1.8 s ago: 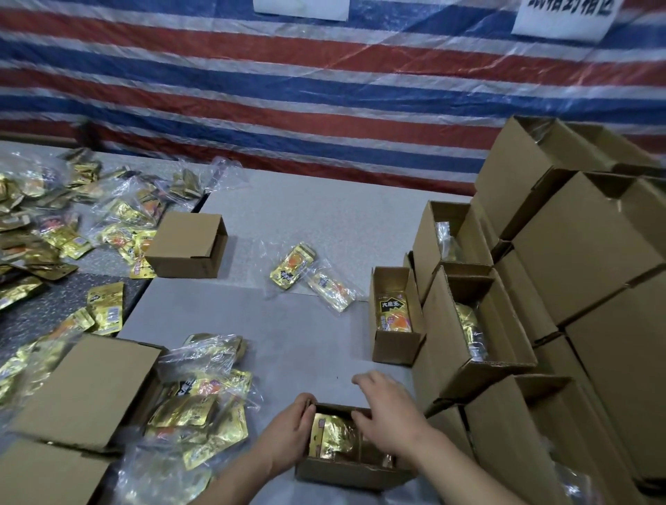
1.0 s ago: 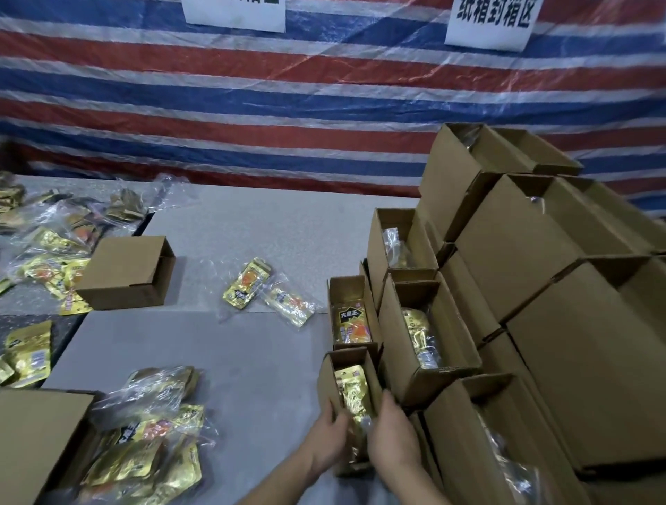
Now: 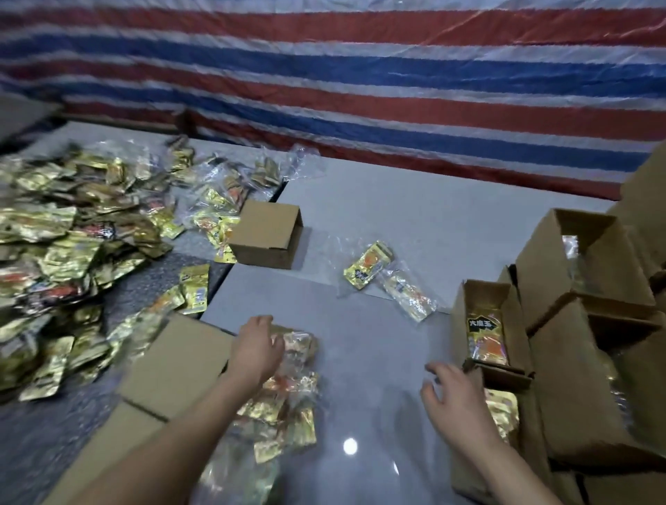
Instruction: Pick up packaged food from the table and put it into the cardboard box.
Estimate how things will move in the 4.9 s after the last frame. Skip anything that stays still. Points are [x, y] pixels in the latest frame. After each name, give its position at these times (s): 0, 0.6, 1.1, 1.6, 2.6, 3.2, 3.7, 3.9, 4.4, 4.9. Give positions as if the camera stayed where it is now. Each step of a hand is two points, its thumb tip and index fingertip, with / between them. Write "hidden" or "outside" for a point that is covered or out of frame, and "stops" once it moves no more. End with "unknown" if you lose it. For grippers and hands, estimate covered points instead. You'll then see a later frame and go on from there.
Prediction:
small cardboard box: [177, 370] [196, 333] [372, 376] [389, 459] [390, 457] [390, 457] [390, 457] [383, 463] [394, 464] [399, 461]
clear bag of gold snack packets: [293, 347] [293, 347] [293, 347] [293, 347] [299, 345] [438, 335] [403, 439] [378, 458] [369, 463] [365, 452]
left hand: [280, 332]/[269, 319] [162, 334]/[173, 322] [354, 330]/[366, 325] [384, 416]/[374, 412] [299, 356]/[301, 320] [471, 315]/[433, 303] [326, 355]/[316, 379] [346, 408]/[333, 401] [348, 415]/[343, 424] [352, 417]/[345, 425]
right hand: [426, 383]/[425, 368] [387, 376]/[383, 367] [396, 338]/[389, 306] [433, 437]/[418, 430] [422, 401]/[425, 392] [459, 312]/[401, 294] [397, 447]/[385, 402] [371, 467]/[373, 445] [368, 451]/[378, 469] [376, 445]/[386, 475]

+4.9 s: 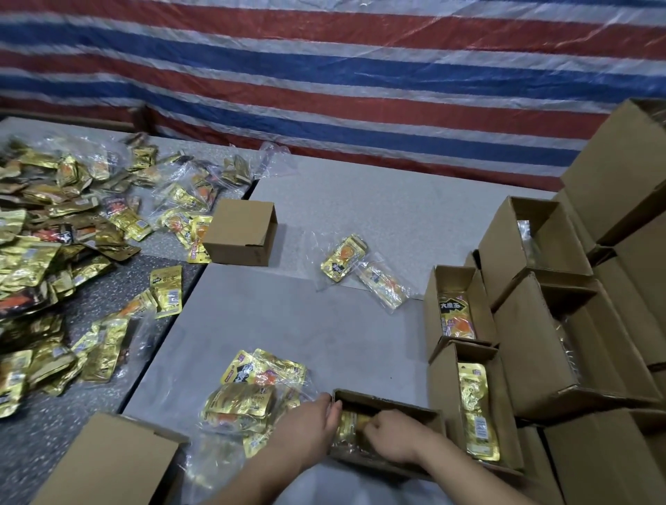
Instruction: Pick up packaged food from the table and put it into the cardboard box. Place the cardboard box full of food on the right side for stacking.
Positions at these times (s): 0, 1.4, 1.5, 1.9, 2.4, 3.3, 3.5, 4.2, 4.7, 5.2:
small cardboard box: [385, 435] [399, 436] [399, 436] [381, 435] [395, 437] [402, 436] [396, 432] [381, 464] outside outside
clear bag of gold snack packets: [354, 431] [396, 441] [396, 441] [396, 441] hidden hidden hidden hidden hidden hidden
clear bag of gold snack packets: [239, 403] [419, 335] [441, 333] [411, 402] [365, 434] [389, 428] [386, 425] [376, 456] outside outside
left hand: [340, 399]/[333, 409] [450, 280]/[437, 279] [455, 274]/[440, 265] [345, 393]/[344, 373] [354, 397]/[356, 379] [360, 384]/[358, 353] [363, 382]/[338, 353] [358, 440]/[366, 437] outside outside
right hand: [364, 423]/[374, 449] [402, 330]/[388, 283] [415, 328]/[409, 289] [394, 415]/[382, 373] [373, 441]/[363, 413] [405, 391]/[403, 361] [418, 409]/[407, 398] [396, 460]/[400, 447] outside outside

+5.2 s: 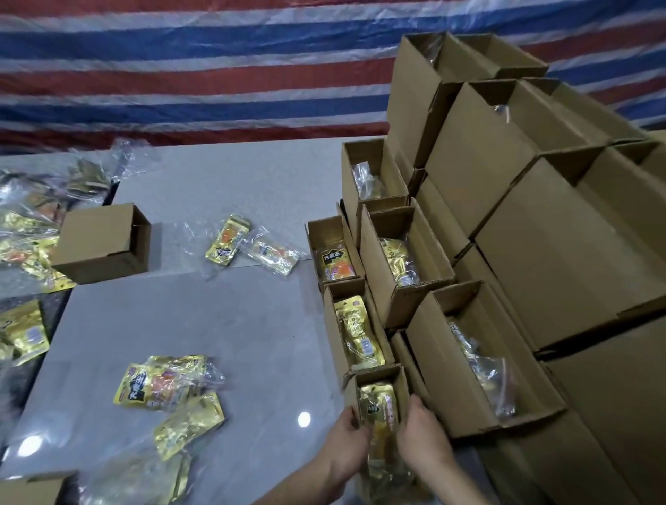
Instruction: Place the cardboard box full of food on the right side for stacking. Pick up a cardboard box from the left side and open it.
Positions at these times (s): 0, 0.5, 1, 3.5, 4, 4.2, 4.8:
small cardboard box: [383, 435] [379, 421] [372, 387] stops
small cardboard box: [36, 491] [36, 491] [36, 491] hidden hidden [273, 381] [270, 380]
clear bag of gold snack packets: [381, 427] [378, 395] hidden hidden hidden hidden hidden
left hand: [375, 415]/[373, 410] [353, 394]/[341, 390] [150, 397]/[150, 402] unknown
right hand: [407, 417]/[407, 406] [382, 397]/[395, 364] [266, 359]/[267, 356] unknown

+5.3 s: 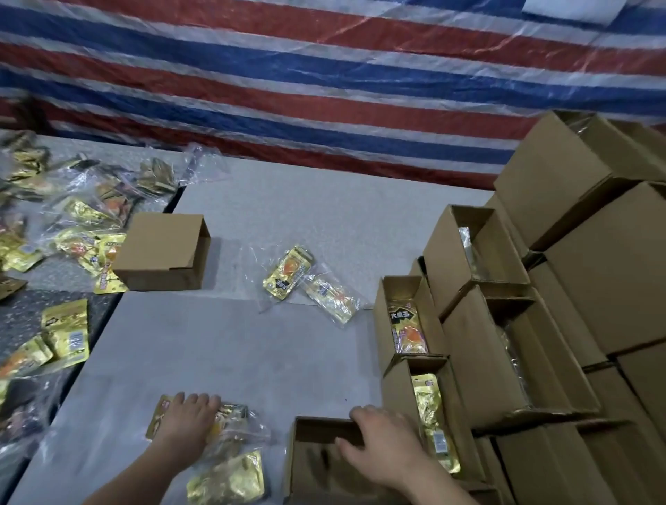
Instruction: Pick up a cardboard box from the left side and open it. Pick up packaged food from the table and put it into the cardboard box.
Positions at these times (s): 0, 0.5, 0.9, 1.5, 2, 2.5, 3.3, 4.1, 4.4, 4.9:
small cardboard box: [338, 463] [353, 462] [353, 462] [353, 462] [358, 493] [351, 471] [350, 484] [342, 489] [352, 487] [345, 489]
clear bag of gold and orange snack packets: [203, 421] [261, 325] [453, 336] [494, 376] [330, 460] [318, 467] [322, 469] [336, 483] stops
left hand: [205, 427]/[215, 391] [268, 348]/[252, 327] [461, 325]/[424, 321] [321, 409]/[309, 382] [301, 433]/[311, 416] [297, 432]/[299, 406] [298, 432]/[302, 405] [298, 433]/[302, 406] [303, 435]/[303, 408] outside/[192, 466]
right hand: [336, 438]/[352, 425] [330, 362]/[338, 337] [439, 299]/[379, 283] [496, 310]/[431, 311] [342, 470]/[340, 453] [312, 493]/[307, 445] [312, 464]/[314, 474] [324, 439]/[339, 460] [337, 438]/[335, 424] [351, 431]/[342, 436]

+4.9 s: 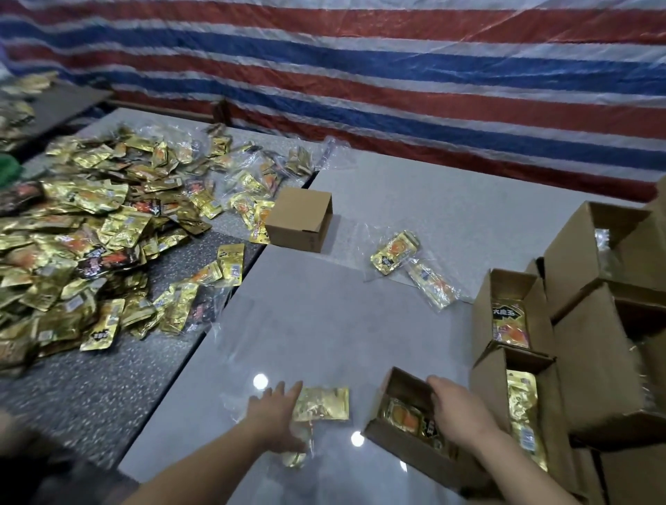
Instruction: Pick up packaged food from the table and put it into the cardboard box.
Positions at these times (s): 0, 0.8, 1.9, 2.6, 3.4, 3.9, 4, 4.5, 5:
small cardboard box: [421, 429] [423, 428] [488, 422] [442, 438] [434, 432] [435, 430] [436, 429] [430, 421] [504, 314]
clear bag of gold and orange snack packets: [416, 425] [414, 423] [484, 440] [484, 440] hidden hidden hidden hidden hidden
clear bag of gold snack packets: [319, 404] [325, 380] [661, 238] [482, 374] [418, 430] [424, 419] [413, 415] [424, 422] [482, 323]
left hand: [310, 446]/[299, 377] [323, 397]/[310, 371] [505, 267]/[487, 258] [413, 373]/[414, 342] [390, 382]/[400, 364] [388, 383]/[399, 364] [389, 381]/[400, 362] [388, 371]/[357, 353] [462, 286]/[470, 266]
right hand: [434, 393]/[424, 394] [429, 393]/[427, 398] outside/[632, 197] [456, 383]/[471, 335] [417, 426]/[413, 423] [400, 414]/[407, 427] [409, 408]/[413, 432] [461, 411]/[442, 395] [513, 309]/[508, 303]

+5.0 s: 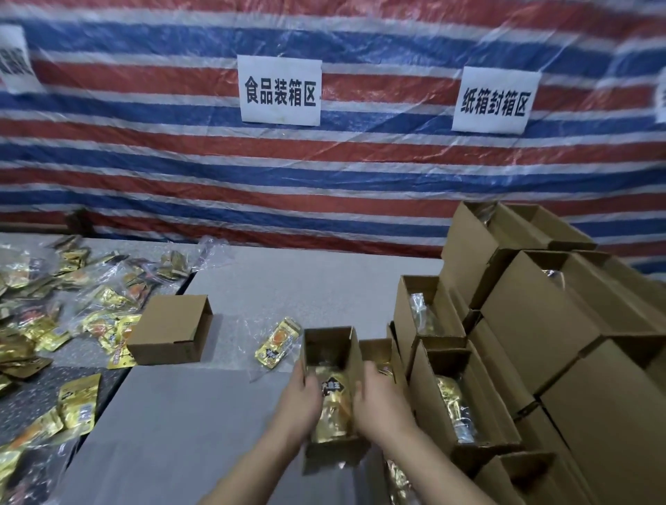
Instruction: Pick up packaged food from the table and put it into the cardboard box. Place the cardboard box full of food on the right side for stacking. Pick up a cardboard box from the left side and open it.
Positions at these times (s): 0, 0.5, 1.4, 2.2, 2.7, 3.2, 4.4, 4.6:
small cardboard box: [333, 396] [395, 350] [393, 351] [401, 362] [390, 361] [391, 363] [379, 357] [379, 357]
clear bag of gold snack packets: [333, 404] [389, 353] [389, 352] [398, 362] [389, 360] [391, 364] hidden hidden
left hand: [315, 372]/[321, 350] [371, 325]/[377, 321] [381, 318]/[365, 325] [381, 337]/[377, 344] [374, 335]/[361, 344] [377, 346]/[369, 348] [244, 340]/[245, 352] [193, 343]/[181, 345]
right hand: [359, 381]/[356, 377] [409, 343]/[414, 314] [408, 333]/[413, 311] [420, 348]/[422, 326] [404, 342]/[412, 321] [410, 346]/[413, 329] [316, 316]/[322, 301] [283, 330]/[289, 311]

